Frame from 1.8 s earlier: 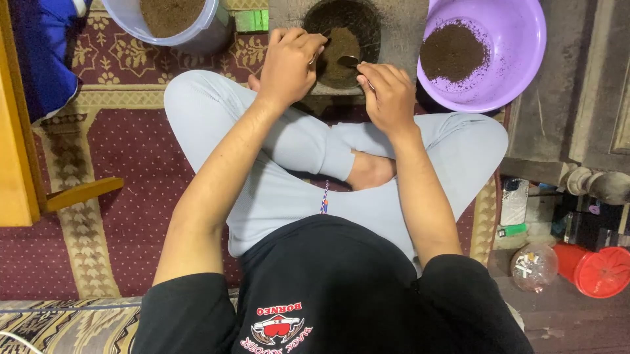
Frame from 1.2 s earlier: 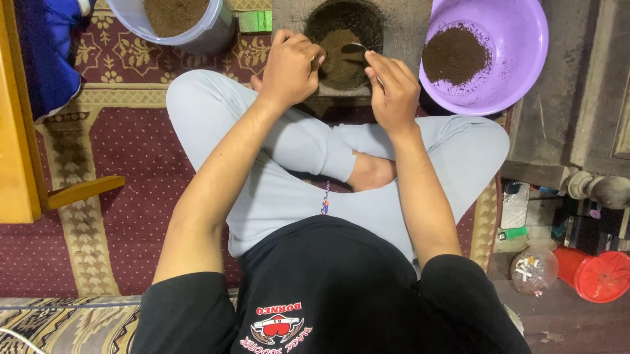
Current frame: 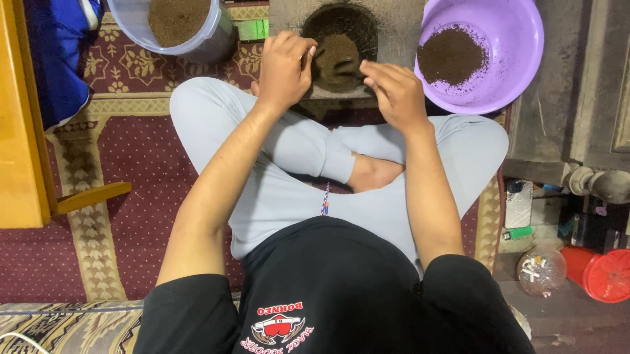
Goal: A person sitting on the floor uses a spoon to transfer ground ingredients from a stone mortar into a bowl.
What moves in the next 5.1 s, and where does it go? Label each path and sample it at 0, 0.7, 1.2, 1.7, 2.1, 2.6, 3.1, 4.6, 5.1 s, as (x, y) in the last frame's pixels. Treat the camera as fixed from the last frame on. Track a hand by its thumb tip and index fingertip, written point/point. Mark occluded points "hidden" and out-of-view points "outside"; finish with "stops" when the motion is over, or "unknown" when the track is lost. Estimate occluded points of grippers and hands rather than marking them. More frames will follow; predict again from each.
metal spoon: (360, 71) (346, 74) (365, 46) (356, 74) (371, 53) (369, 59) (364, 68) (359, 77) (356, 82)
darker metal spoon: (309, 57) (316, 60) (315, 74) (317, 61) (319, 71) (317, 70) (315, 73) (312, 66) (311, 56)
left hand: (311, 50)/(314, 47) (318, 55)/(323, 43) (317, 73)/(323, 71) (319, 59)/(323, 51) (316, 71)/(327, 63) (315, 70)/(322, 66) (316, 73)/(323, 69) (314, 66)/(319, 63) (312, 51)/(316, 44)
right hand: (367, 80)/(361, 69) (349, 89)/(347, 77) (367, 60)/(365, 45) (358, 83)/(356, 75) (377, 61)/(377, 53) (372, 64)/(371, 57) (370, 75)/(368, 71) (365, 74)/(363, 75) (364, 75)/(364, 74)

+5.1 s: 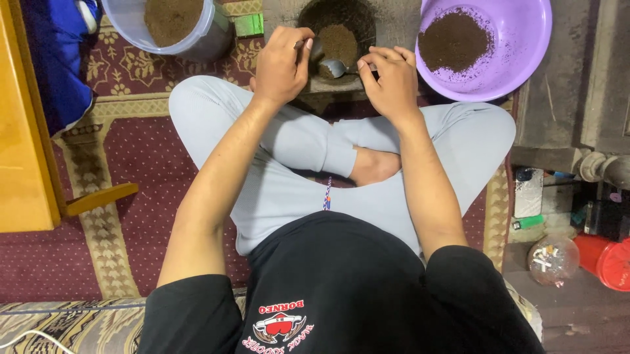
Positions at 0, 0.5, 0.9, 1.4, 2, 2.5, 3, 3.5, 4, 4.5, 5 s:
metal spoon: (354, 72) (367, 65) (500, 37) (515, 44) (356, 39) (349, 67) (357, 31) (355, 68) (345, 47) (365, 30) (347, 61)
darker metal spoon: (306, 47) (308, 51) (309, 58) (310, 57) (313, 71) (310, 51) (312, 64) (308, 55) (307, 62) (305, 59) (302, 45)
left hand: (307, 42)/(310, 35) (309, 48)/(311, 40) (310, 54)/(313, 49) (308, 57)/(320, 42) (310, 75)/(318, 67) (314, 45)/(317, 33) (309, 65)/(321, 58) (318, 44)/(321, 31) (308, 49)/(313, 50) (310, 48)/(318, 41) (310, 40)/(312, 27)
right hand: (362, 64)/(363, 63) (384, 55)/(380, 48) (519, 45)/(512, 39) (503, 43)/(522, 26) (358, 54)/(356, 36) (351, 81)/(349, 69) (362, 43)/(358, 27) (369, 81)/(359, 66) (354, 62)/(349, 50) (377, 42)/(374, 32) (364, 60)/(357, 57)

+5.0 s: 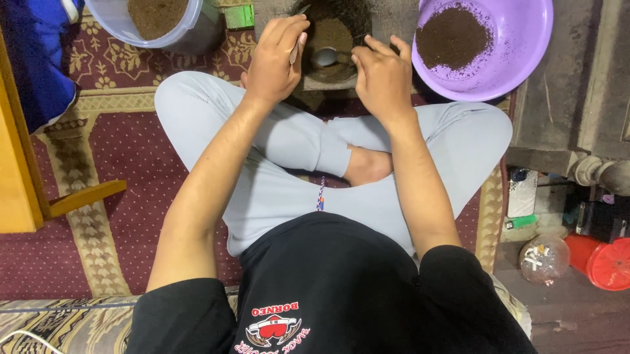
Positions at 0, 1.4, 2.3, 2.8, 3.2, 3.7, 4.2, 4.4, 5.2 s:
metal spoon: (344, 58) (360, 31) (350, 56) (352, 51) (360, 43) (355, 57) (354, 66) (354, 66) (347, 69)
darker metal spoon: (297, 41) (300, 43) (301, 45) (300, 45) (305, 53) (308, 56) (300, 46) stops
left hand: (305, 36)/(308, 23) (305, 37)/(307, 25) (304, 36)/(307, 26) (302, 36)/(306, 24) (306, 45)/(312, 38) (307, 55)/(315, 48) (303, 40)/(309, 27) stops
right hand: (362, 57)/(354, 54) (370, 36)/(371, 25) (350, 62)/(350, 48) (354, 57)/(355, 49) (364, 49)/(363, 46) (363, 60)/(360, 61) (358, 61)/(357, 63) (359, 61)/(356, 61) (358, 65)/(354, 69)

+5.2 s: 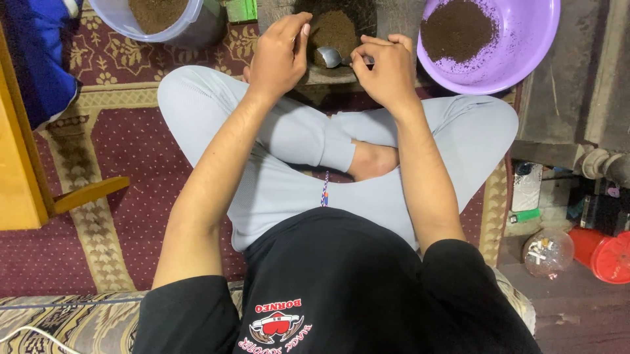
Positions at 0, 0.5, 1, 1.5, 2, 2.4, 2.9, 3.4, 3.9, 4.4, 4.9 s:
metal spoon: (348, 62) (392, 47) (525, 42) (480, 16) (365, 15) (351, 21) (354, 40) (351, 48) (345, 48) (344, 62) (359, 17)
darker metal spoon: (300, 37) (303, 45) (312, 42) (310, 45) (311, 36) (309, 33) (304, 24) outside outside (311, 8) (319, 55)
left hand: (305, 29)/(308, 16) (309, 35)/(313, 21) (317, 39)/(317, 28) (309, 44)/(318, 30) (306, 47)/(313, 45) (311, 29)/(314, 24) (300, 17)/(302, 14) (322, 4)/outside outside (318, 9)/(306, 11) (323, 57)/(322, 50)
right hand: (359, 57)/(355, 62) (404, 46)/(401, 45) (527, 48)/(530, 41) (486, 31)/(497, 18) (371, 14)/(378, 17) (355, 30)/(360, 27) (352, 48)/(364, 43) (352, 48)/(348, 40) (340, 55)/(335, 39) (359, 73)/(346, 64) (362, 31)/(360, 12)

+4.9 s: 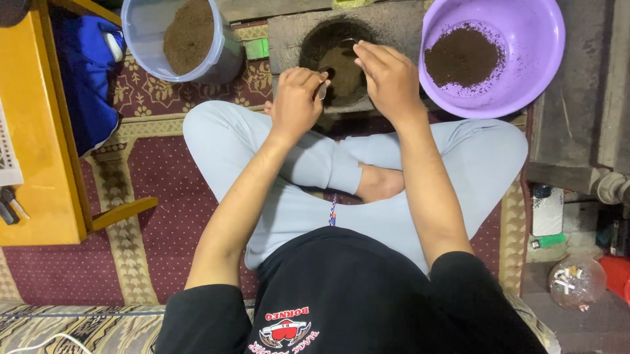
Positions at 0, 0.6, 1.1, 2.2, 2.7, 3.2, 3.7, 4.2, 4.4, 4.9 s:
metal spoon: (356, 49) (360, 68) (355, 58) (347, 50) (348, 83) (356, 56) (357, 52) (355, 51) (353, 51) (351, 77)
darker metal spoon: (323, 83) (321, 81) (318, 78) (320, 85) (319, 75) (320, 78) (317, 77) (319, 77) (322, 85) (314, 71)
left hand: (326, 84)/(325, 78) (322, 82)/(323, 69) (318, 78)/(320, 68) (321, 84)/(325, 81) (319, 75)/(325, 63) (317, 79)/(323, 75) (316, 79)/(322, 74) (318, 77)/(321, 71) (322, 84)/(326, 81) (312, 76)/(321, 55)
right hand: (360, 61)/(357, 45) (358, 70)/(357, 59) (357, 65)/(353, 50) (350, 58)/(344, 42) (353, 85)/(348, 77) (360, 68)/(355, 53) (363, 65)/(357, 50) (359, 62)/(355, 49) (357, 60)/(353, 45) (358, 82)/(354, 75)

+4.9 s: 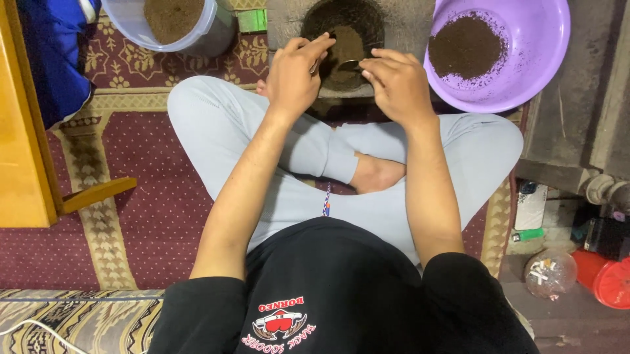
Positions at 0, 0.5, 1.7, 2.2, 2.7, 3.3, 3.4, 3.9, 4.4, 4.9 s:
metal spoon: (360, 67) (360, 38) (371, 53) (367, 64) (365, 69) (357, 76) (358, 77) (390, 63) (545, 38) (499, 31)
left hand: (319, 62)/(330, 39) (327, 68)/(333, 61) (324, 65)/(331, 61) (321, 64)/(329, 55) (321, 62)/(327, 53) (322, 66)/(330, 53) (320, 60)/(326, 47) (316, 54)/(319, 41) (319, 58)/(324, 44) (319, 62)/(323, 48)
right hand: (367, 73)/(363, 65) (365, 49)/(361, 30) (380, 64)/(373, 57) (378, 68)/(371, 65) (373, 68)/(366, 68) (363, 73)/(359, 76) (363, 73)/(358, 77) (399, 62)/(393, 62) (547, 58)/(554, 46) (494, 49)/(513, 30)

